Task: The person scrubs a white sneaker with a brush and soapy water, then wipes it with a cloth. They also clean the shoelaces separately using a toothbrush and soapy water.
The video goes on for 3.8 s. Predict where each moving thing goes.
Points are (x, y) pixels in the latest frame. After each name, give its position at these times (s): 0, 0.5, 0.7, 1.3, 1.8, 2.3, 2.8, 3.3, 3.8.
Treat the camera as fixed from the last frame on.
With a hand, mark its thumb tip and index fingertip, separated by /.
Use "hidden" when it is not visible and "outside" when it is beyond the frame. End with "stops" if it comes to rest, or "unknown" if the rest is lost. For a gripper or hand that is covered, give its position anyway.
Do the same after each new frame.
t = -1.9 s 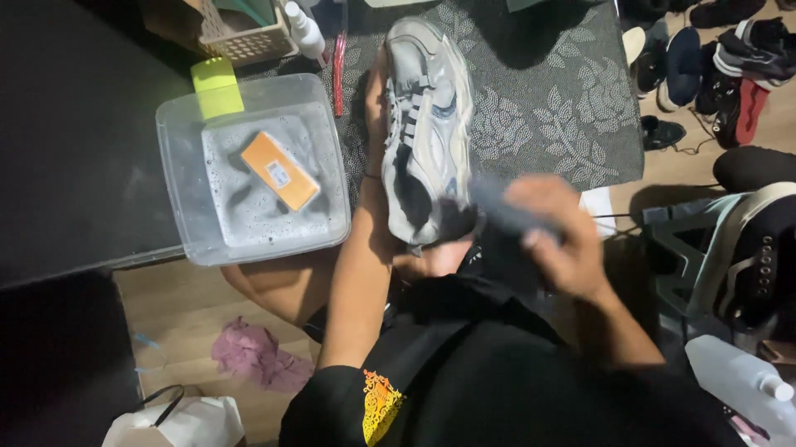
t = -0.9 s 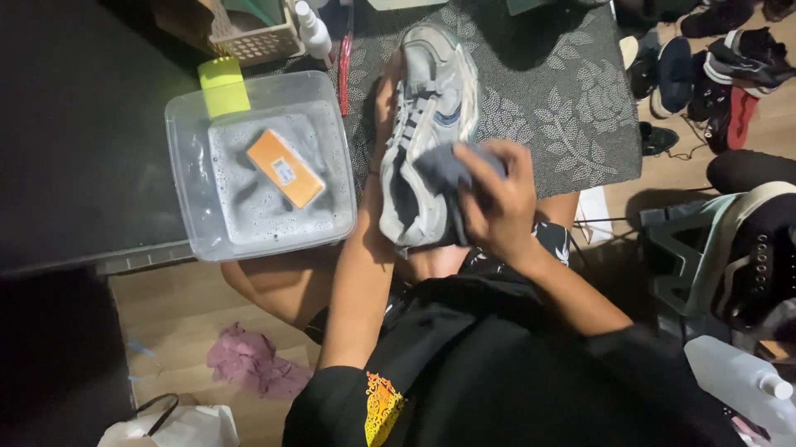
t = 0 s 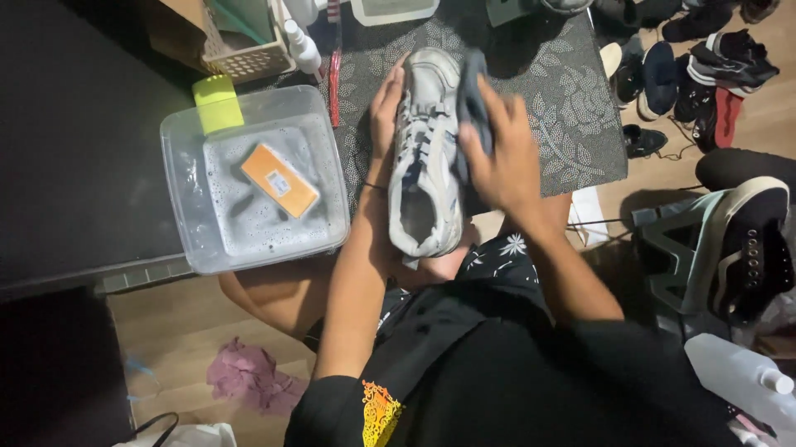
white and grey sneaker: (427, 151) (414, 150) (414, 150) (444, 141) (449, 156) (451, 153) (454, 157) (451, 150) (446, 142)
grey and lime microfiber cloth: (473, 112) (452, 193) (450, 97) (466, 164) (467, 65) (478, 78) (408, 69) (491, 85) (474, 39)
left hand: (398, 74)/(411, 52) (406, 93)/(409, 68) (406, 93)/(412, 73) (411, 72)/(419, 50) (417, 77)/(428, 57) (415, 77)/(426, 56) (411, 85)/(422, 77) (409, 79)/(420, 66) (377, 89)/(383, 84)
right hand: (462, 131)/(479, 80) (450, 208)/(457, 163) (448, 114)/(449, 70) (474, 187)/(469, 144) (478, 107)/(474, 53) (501, 98)/(482, 66) (416, 100)/(399, 80) (495, 83)/(492, 71) (482, 35)/(476, 9)

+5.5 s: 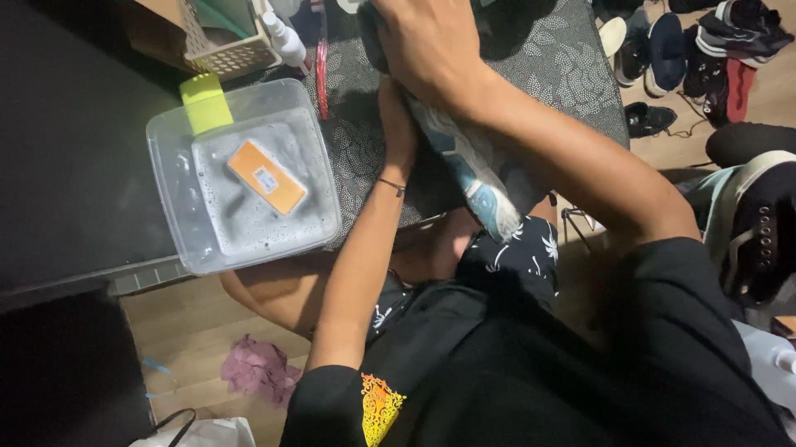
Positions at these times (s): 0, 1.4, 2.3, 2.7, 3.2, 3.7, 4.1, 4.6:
white and grey sneaker: (463, 159) (472, 118) (473, 149) (599, 127) (540, 131) (529, 151) (475, 98) (468, 114)
grey and lime microfiber cloth: hidden (503, 171) (562, 242) (758, 129) (687, 61) (642, 86) (502, 173) (560, 119)
left hand: (399, 72)/(415, 51) (390, 74)/(409, 58) (414, 116)/(374, 96) (489, 209)/(458, 129) (463, 198)/(457, 141) (521, 203)/(512, 157) (477, 182)/(468, 143) (468, 176)/(465, 152)

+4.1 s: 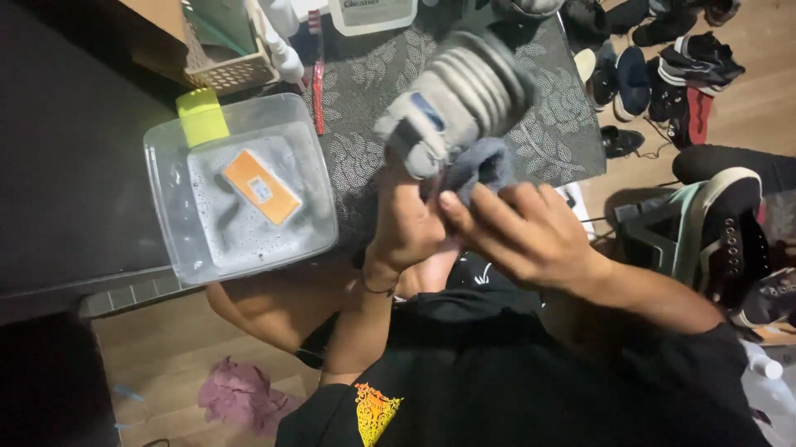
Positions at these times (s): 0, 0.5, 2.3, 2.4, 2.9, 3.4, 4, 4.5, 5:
white and grey sneaker: (454, 106) (448, 120) (475, 147) (457, 159) (438, 126) (440, 153) (463, 152) (443, 150) (437, 132)
grey and lime microfiber cloth: (480, 174) (529, 123) (562, 49) (511, 98) (533, 123) (470, 111) (508, 91) (444, 97) (501, 136)
left hand: (457, 182)/(449, 147) (449, 177)/(446, 155) (456, 199)/(456, 180) (452, 196)/(453, 182) (430, 173)/(435, 164) (444, 191)/(442, 192) (438, 182)/(440, 170) (412, 181)/(417, 178) (393, 167)/(403, 131)
right hand: (463, 221)/(457, 205) (471, 169)/(481, 155) (558, 20)/(515, 7) (512, 86)/(480, 66) (493, 213)/(490, 187) (459, 69)/(482, 79) (430, 78)/(441, 87) (423, 77)/(421, 98) (497, 85)/(490, 89)

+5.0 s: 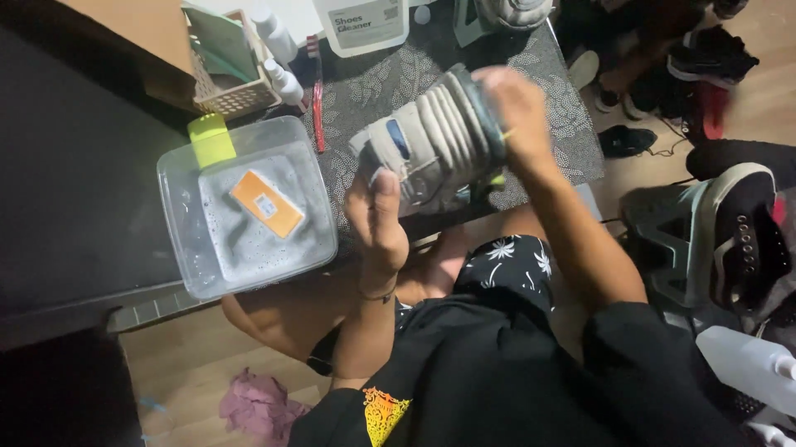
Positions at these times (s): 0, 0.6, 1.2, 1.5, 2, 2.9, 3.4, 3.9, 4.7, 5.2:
white and grey sneaker: (429, 143) (401, 67) (387, 111) (396, 147) (410, 160) (423, 136) (388, 161) (389, 190) (356, 173) (350, 179)
grey and lime microfiber cloth: (495, 143) (457, 86) (476, 117) (426, 73) (411, 87) (491, 132) (457, 149) (425, 130) (442, 213) (424, 160)
left hand: (388, 179)/(397, 143) (318, 200)/(401, 126) (356, 200)/(367, 132) (414, 177)/(408, 167) (401, 179)/(387, 156) (399, 181)/(394, 157) (361, 166)/(338, 142) (362, 198)/(327, 183) (291, 186)/(303, 174) (300, 195)/(327, 172)
right hand: (488, 94)/(482, 98) (389, 141)/(380, 113) (488, 162)/(481, 121) (392, 127)/(402, 79) (387, 50)/(382, 34) (429, 108)/(445, 116) (434, 139)/(413, 126) (431, 126)/(402, 111) (446, 213)/(437, 182) (427, 172)/(412, 133)

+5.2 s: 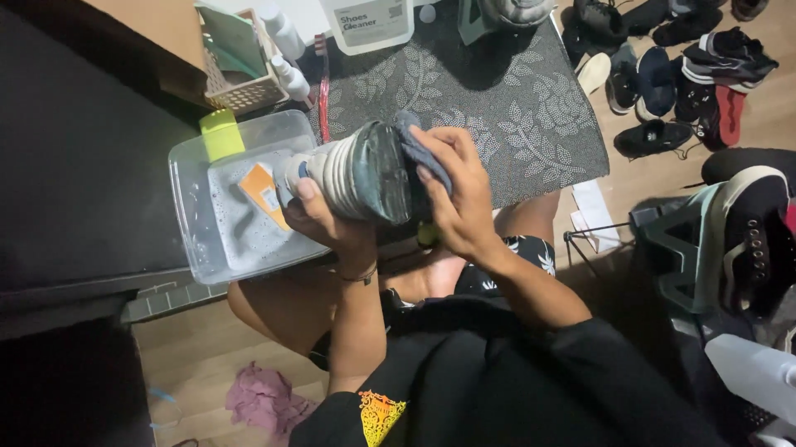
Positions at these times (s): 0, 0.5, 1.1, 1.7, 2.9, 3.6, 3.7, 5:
white and grey sneaker: (351, 174) (345, 165) (358, 166) (351, 162) (349, 161) (348, 157) (341, 158) (444, 202)
grey and lime microfiber cloth: (423, 155) (415, 177) (423, 144) (442, 192) (403, 150) (432, 201) (441, 229) (550, 194)
left hand: (302, 189)/(328, 168) (268, 179)/(296, 163) (306, 178)/(336, 161) (345, 163)/(289, 166) (329, 164)/(335, 153) (348, 159)/(273, 155) (259, 130)/(282, 131) (425, 219)/(415, 187)
right hand: (426, 167)/(411, 128) (427, 200)/(407, 154) (424, 150)/(403, 111) (460, 201)/(432, 166) (401, 173)/(399, 111) (441, 207)/(428, 171) (451, 234)/(430, 201) (534, 209)/(542, 153)

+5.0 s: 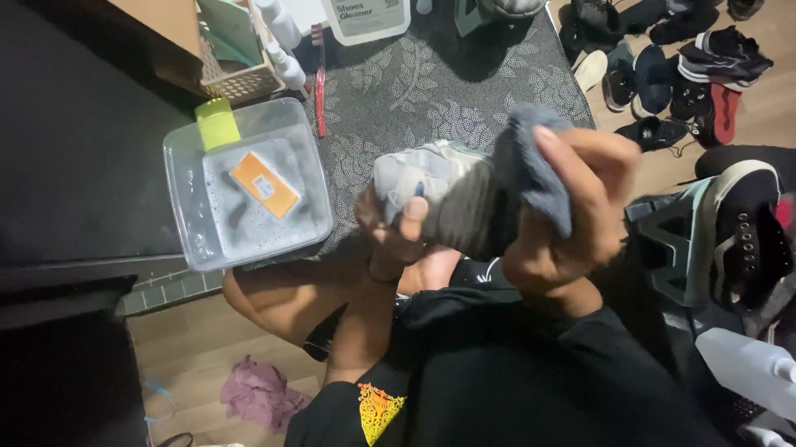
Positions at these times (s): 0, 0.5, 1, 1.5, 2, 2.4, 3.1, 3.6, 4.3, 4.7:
white and grey sneaker: (438, 192) (413, 162) (409, 119) (416, 106) (432, 113) (432, 102) stops
grey and lime microfiber cloth: (535, 168) (489, 216) (545, 89) (519, 105) (524, 109) stops
orange scrub brush: (264, 185) (264, 185) (264, 185) (264, 185) (264, 185) (264, 185) (233, 191) (242, 197) (242, 187) (237, 192)
wet shoelaces: hidden hidden hidden hidden hidden hidden hidden hidden (231, 199) (259, 202)
left hand: (417, 206)/(408, 174) (391, 178)/(375, 157) (444, 186)/(452, 180) (435, 189)/(444, 183) (438, 179)/(449, 169) (447, 195)/(453, 145) (235, 213)/(216, 177) (251, 236)/(243, 213) (237, 205)/(236, 189) (263, 226)/(252, 201)
right hand: (522, 190)/(530, 132) (487, 231)/(485, 194) (553, 97)/(541, 65) (515, 120)/(522, 77) (512, 134)/(533, 81) (501, 124)/(528, 62) (274, 220)/(250, 175) (274, 197)/(283, 172) (282, 180)/(256, 176) (282, 172)/(260, 171)

